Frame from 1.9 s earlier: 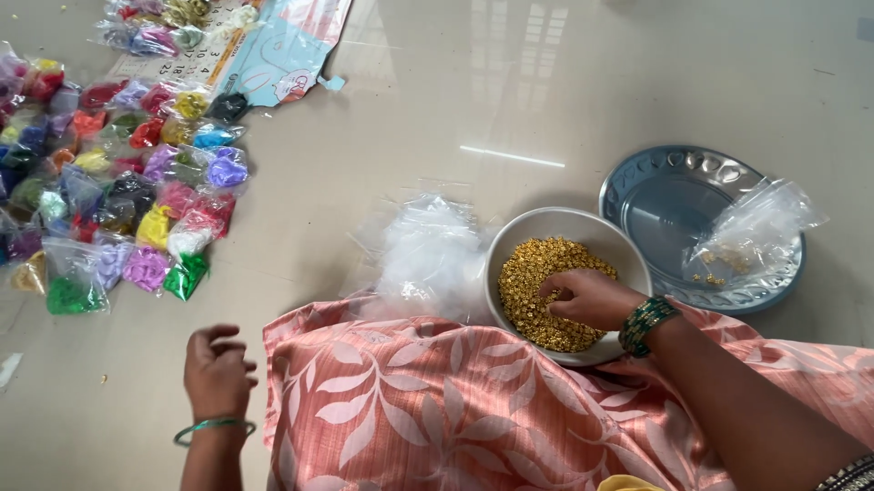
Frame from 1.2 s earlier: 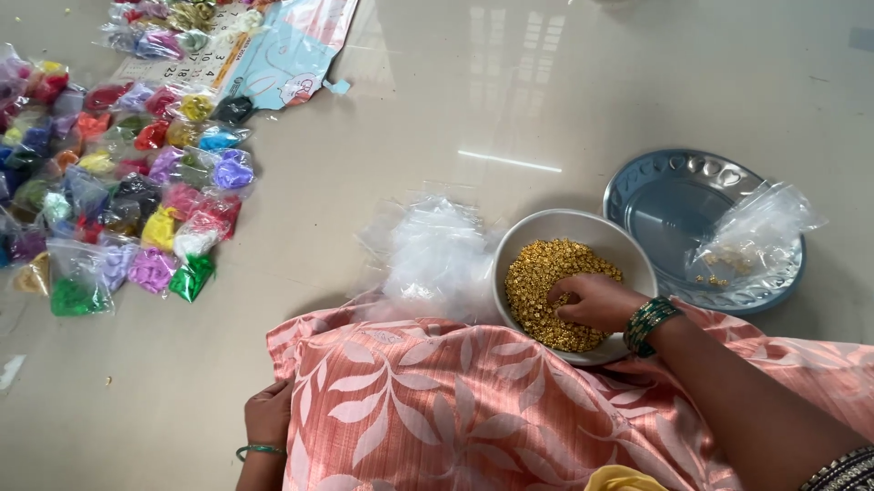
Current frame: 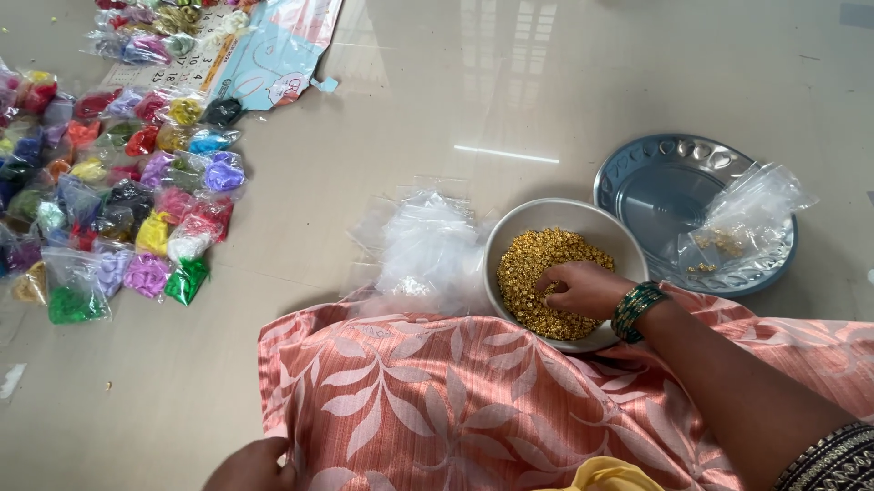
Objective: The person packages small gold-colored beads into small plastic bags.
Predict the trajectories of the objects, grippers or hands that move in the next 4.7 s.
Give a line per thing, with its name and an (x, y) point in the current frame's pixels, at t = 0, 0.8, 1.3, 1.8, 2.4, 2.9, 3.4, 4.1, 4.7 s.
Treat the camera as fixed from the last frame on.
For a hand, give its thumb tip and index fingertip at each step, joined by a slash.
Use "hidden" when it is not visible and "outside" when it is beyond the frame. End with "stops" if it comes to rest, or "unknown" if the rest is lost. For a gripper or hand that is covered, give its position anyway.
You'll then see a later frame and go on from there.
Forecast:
small clear zip bag: hidden hidden hidden (506, 263) (503, 242) (514, 237) (518, 248) stops
left hand: (286, 449)/(290, 439) (402, 274)/(397, 270) (444, 246)/(435, 249) (491, 251)/(490, 249) (508, 247)/(505, 249) (508, 253)/(502, 254) (511, 264)/(501, 263) (501, 248)/(503, 244) (511, 253)/(505, 253)
right hand: (545, 302)/(538, 292) (546, 296)/(537, 285) (546, 262)/(539, 255) (530, 269)/(516, 246) (541, 306)/(545, 292) (571, 218)/(565, 224) (558, 228)/(547, 226) (552, 293)/(550, 286) (562, 249)/(559, 243)

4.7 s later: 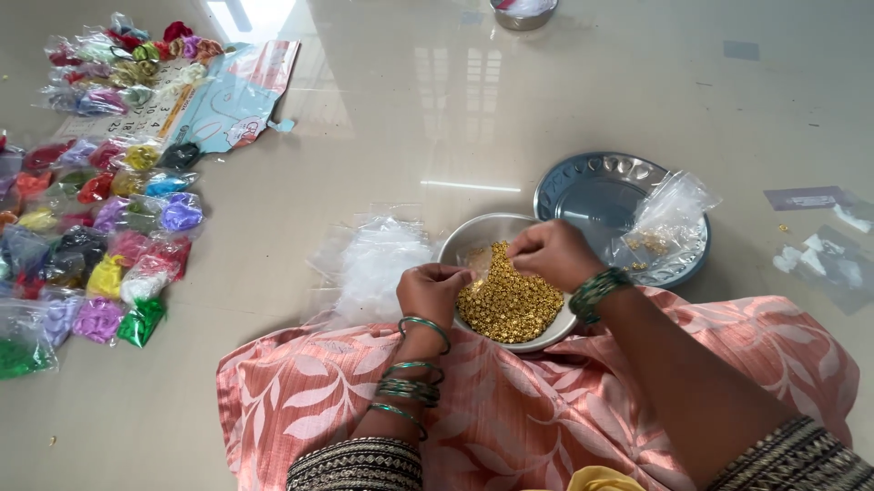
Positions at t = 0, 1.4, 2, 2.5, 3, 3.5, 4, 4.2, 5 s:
small clear zip bag: (477, 263) (479, 258) (483, 247) (486, 253) (478, 252) (479, 253) (476, 248) (478, 250) (487, 273)
left hand: (469, 271)/(464, 271) (463, 266)/(464, 262) (477, 274)/(476, 270) (475, 275)/(472, 272) (475, 275)/(474, 274) (475, 275)/(473, 276) (476, 278)/(474, 279) (476, 279)/(475, 281) (480, 299)/(474, 298)
right hand: (516, 264)/(513, 259) (500, 265)/(494, 262) (495, 273)/(488, 269) (496, 272)/(489, 273) (497, 264)/(488, 266) (497, 267)/(485, 265) (493, 260)/(485, 262) (491, 259)/(482, 258) (486, 255)/(482, 257)

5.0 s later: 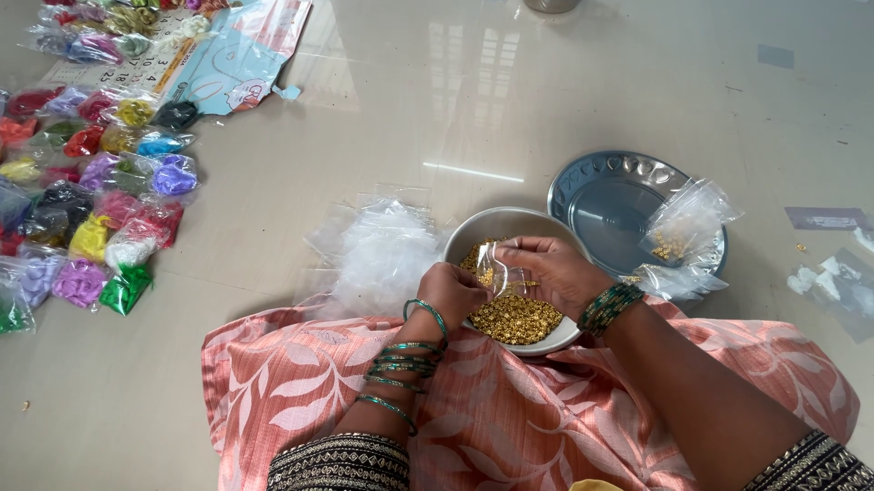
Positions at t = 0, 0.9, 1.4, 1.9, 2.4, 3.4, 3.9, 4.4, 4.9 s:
clear zip bag with gold beads: (673, 281) (673, 281) (673, 281) (673, 281) (673, 281) (673, 281) (673, 281) (646, 274) (668, 237)
left hand: (489, 295)/(482, 293) (491, 291)/(487, 292) (493, 294)/(489, 293) (496, 293)/(492, 293) (497, 296)/(490, 294) (494, 291)/(490, 284) (479, 268)/(480, 265) (481, 268)/(482, 268) (484, 273)/(482, 272)
right hand: (502, 251)/(496, 253) (498, 267)/(491, 264) (496, 266)/(486, 263) (496, 264)/(488, 262) (498, 266)/(490, 262) (509, 248)/(501, 246) (683, 266)/(672, 248) (666, 282)/(667, 277) (688, 250)/(698, 220)

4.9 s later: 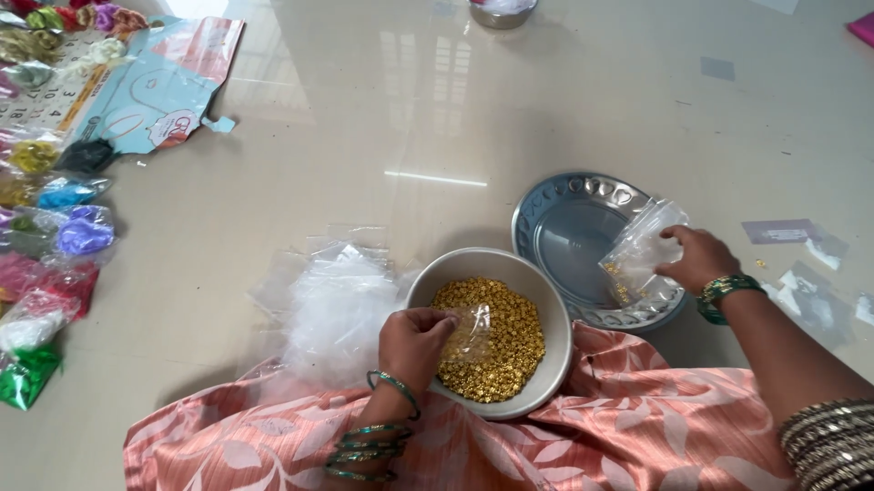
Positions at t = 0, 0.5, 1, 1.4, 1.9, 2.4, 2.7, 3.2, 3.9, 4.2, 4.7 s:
small clear zip bag: (468, 333) (464, 330) (475, 332) (621, 275) (625, 273) (631, 261) (633, 253) (625, 249) hidden hidden hidden
left hand: (452, 319)/(450, 317) (449, 317)/(447, 315) (463, 318)/(462, 313) (453, 309)/(455, 303) (456, 311)/(457, 306) (434, 312)/(438, 306) (436, 314)/(440, 309) (435, 320)/(439, 317) (381, 286)/(386, 283) (258, 276)/(263, 273) (260, 339)/(245, 347)
right hand: (659, 269)/(666, 238) (599, 292)/(591, 281) (494, 324)/(487, 310) (627, 274)/(626, 271) (638, 279)/(638, 273) (619, 268)/(616, 257) (624, 244)/(627, 255) (601, 252)/(627, 244) (633, 241)/(649, 241) (648, 233)/(655, 229) (482, 308)/(484, 297)

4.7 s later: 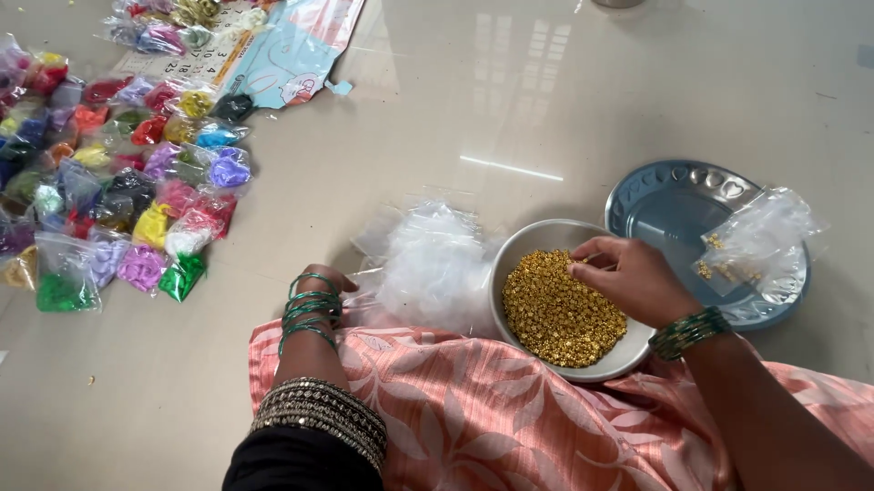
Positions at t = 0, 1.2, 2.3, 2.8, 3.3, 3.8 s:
left hand: (354, 283)/(340, 290) (526, 266)/(523, 260) (529, 276)/(525, 267) (520, 257)/(526, 260) (525, 267)/(523, 261) (526, 273)/(525, 265)
right hand: (576, 269)/(576, 261) (562, 320)/(569, 313) (572, 253)/(558, 241) (605, 238)/(595, 234) (599, 243)/(589, 238) (582, 241)/(567, 234)

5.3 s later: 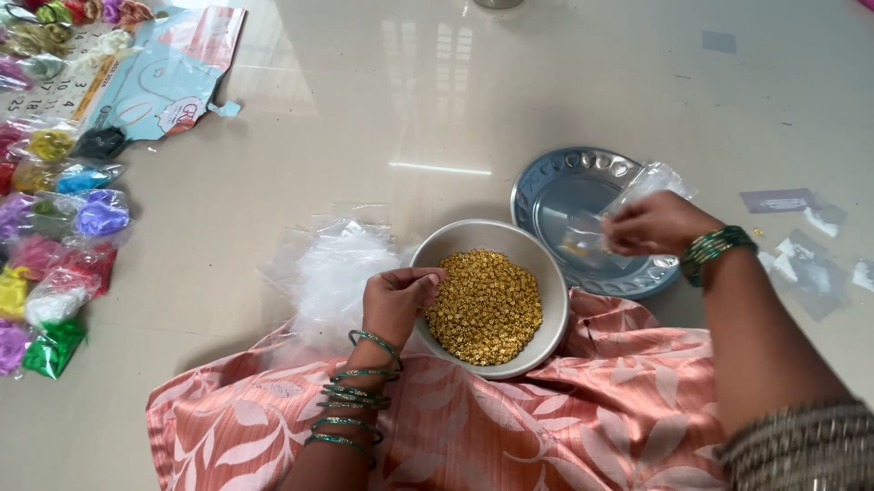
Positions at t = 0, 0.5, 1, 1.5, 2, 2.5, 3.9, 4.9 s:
small clear zip bag: (587, 236) (631, 241) hidden hidden hidden hidden hidden hidden
small clear zip bag: hidden hidden hidden hidden hidden (451, 279) (461, 264) (457, 277)
left hand: (435, 275)/(444, 275) (438, 279)/(446, 277) (254, 273)/(258, 270) (343, 288)/(320, 289) (284, 262)/(285, 263) (420, 280)/(424, 268) (437, 280)/(439, 272) (441, 276)/(448, 271)
right hand: (610, 231)/(605, 233) (650, 236)/(654, 233) (617, 245)/(618, 245) (536, 240)/(533, 232) (499, 302)/(497, 289) (469, 294)/(457, 251) (492, 294)/(489, 295) (517, 257)/(508, 249)

